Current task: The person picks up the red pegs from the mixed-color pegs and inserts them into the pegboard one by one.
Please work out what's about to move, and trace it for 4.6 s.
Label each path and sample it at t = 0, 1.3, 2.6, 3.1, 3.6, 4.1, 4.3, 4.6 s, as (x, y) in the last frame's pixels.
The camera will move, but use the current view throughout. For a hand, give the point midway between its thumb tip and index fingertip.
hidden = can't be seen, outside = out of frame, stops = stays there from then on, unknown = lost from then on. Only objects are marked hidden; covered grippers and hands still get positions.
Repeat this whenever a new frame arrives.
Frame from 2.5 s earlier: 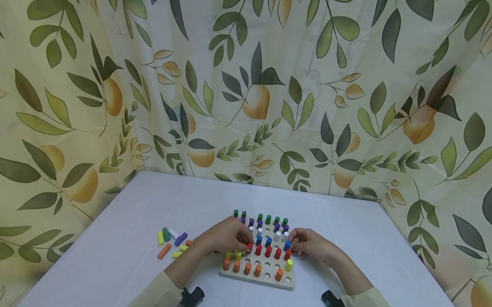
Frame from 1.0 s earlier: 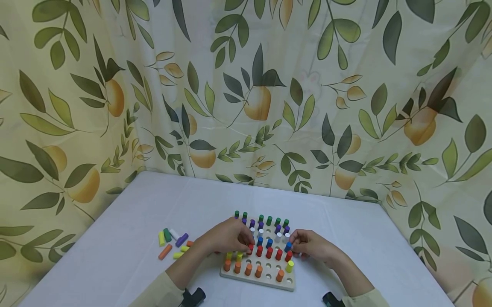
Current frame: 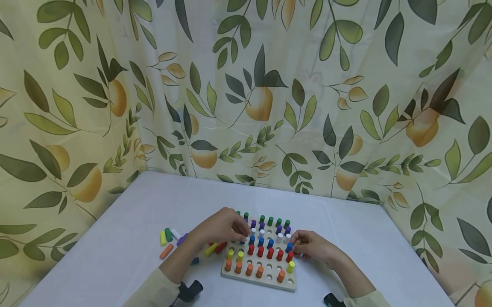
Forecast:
left hand: (256, 238) (236, 224) (228, 232) (226, 230) (223, 234) stops

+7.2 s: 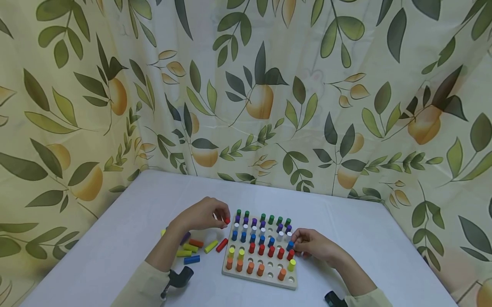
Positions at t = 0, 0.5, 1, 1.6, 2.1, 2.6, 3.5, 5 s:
red peg: (227, 222) (229, 223) (232, 225) (233, 226) (237, 231) (240, 233) (243, 239) (243, 244)
left hand: (237, 224) (238, 226) (241, 227) (242, 228) (246, 232) (249, 235) (252, 241) (254, 246)

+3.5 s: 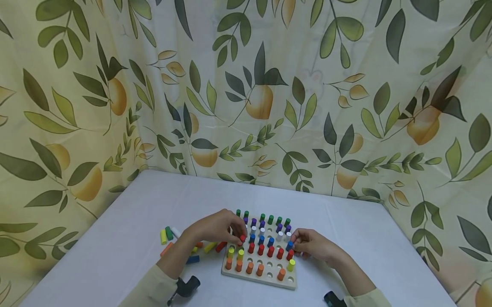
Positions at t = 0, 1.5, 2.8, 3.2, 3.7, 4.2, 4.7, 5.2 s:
left hand: (252, 241) (253, 246) (251, 246) (251, 245) (251, 244) (244, 237) (235, 232) (232, 235)

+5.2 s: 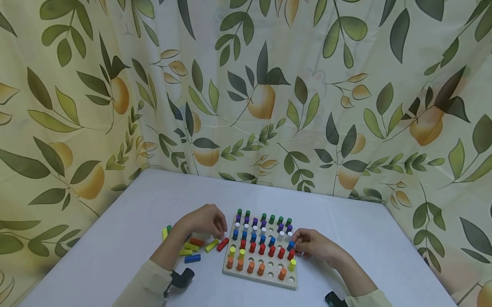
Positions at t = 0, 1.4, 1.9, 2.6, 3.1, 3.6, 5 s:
red peg: (223, 245) (225, 238) (224, 232) (223, 227) (225, 226) (228, 230) (234, 242)
left hand: (233, 235) (235, 239) (234, 234) (233, 230) (234, 229) (238, 231) (243, 241)

